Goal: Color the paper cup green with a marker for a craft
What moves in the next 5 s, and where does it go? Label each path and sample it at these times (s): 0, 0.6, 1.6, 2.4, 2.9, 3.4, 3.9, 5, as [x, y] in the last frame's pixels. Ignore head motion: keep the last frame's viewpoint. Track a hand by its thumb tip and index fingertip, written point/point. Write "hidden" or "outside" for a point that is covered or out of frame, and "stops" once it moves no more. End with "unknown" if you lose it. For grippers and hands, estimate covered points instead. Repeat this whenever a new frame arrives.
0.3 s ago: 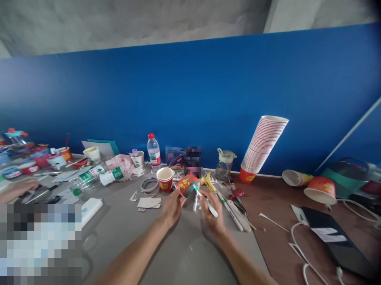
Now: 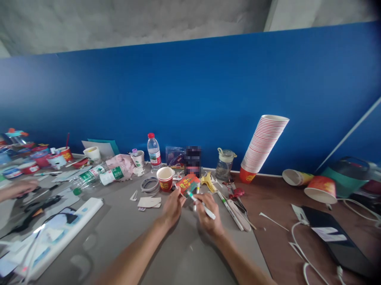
white marker with green tip: [203, 207] [201, 208] [211, 202] [207, 202] [212, 199] [206, 203] [213, 199] [208, 204]
right hand: [199, 200]/[193, 198] [198, 201]/[193, 198] [206, 196]/[203, 191] [204, 196]/[201, 192] [207, 195]/[203, 190] [203, 197]/[200, 192] [206, 196]/[203, 190] [203, 197]/[200, 192]

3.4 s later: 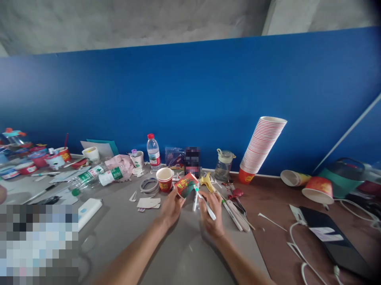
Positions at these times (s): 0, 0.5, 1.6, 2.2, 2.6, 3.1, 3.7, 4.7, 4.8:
red paper cup partly colored green: [187, 185] [186, 186] [184, 185] [185, 186] [194, 198] [198, 187] [183, 194] stops
white marker with green tip: [206, 204] [212, 200] [208, 205] [216, 194] [215, 193] [220, 199] [221, 197] [207, 201] [207, 201]
left hand: [177, 187]/[181, 184] [175, 186]/[180, 184] [174, 186]/[180, 184] [175, 184]/[182, 184] [183, 188]/[190, 194] [184, 190]/[182, 182] [177, 186]/[187, 187] [179, 187]/[190, 194] [179, 187]/[190, 193]
right hand: [203, 198]/[199, 193] [206, 197]/[202, 191] [202, 198]/[199, 193] [207, 193]/[209, 182] [207, 195]/[208, 182] [212, 187]/[208, 185] [215, 190]/[211, 185] [197, 200]/[195, 202] [196, 201]/[194, 202]

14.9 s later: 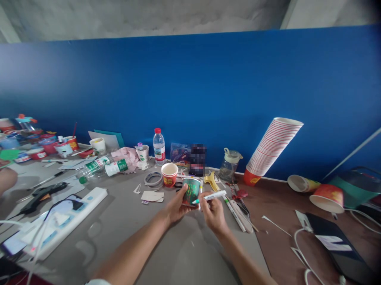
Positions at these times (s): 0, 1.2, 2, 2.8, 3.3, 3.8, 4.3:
right hand: [201, 196]/[199, 200] [203, 195]/[201, 199] [204, 193]/[200, 195] [205, 191]/[202, 194] [206, 192]/[202, 194] [201, 194]/[198, 194] [203, 193]/[200, 192]

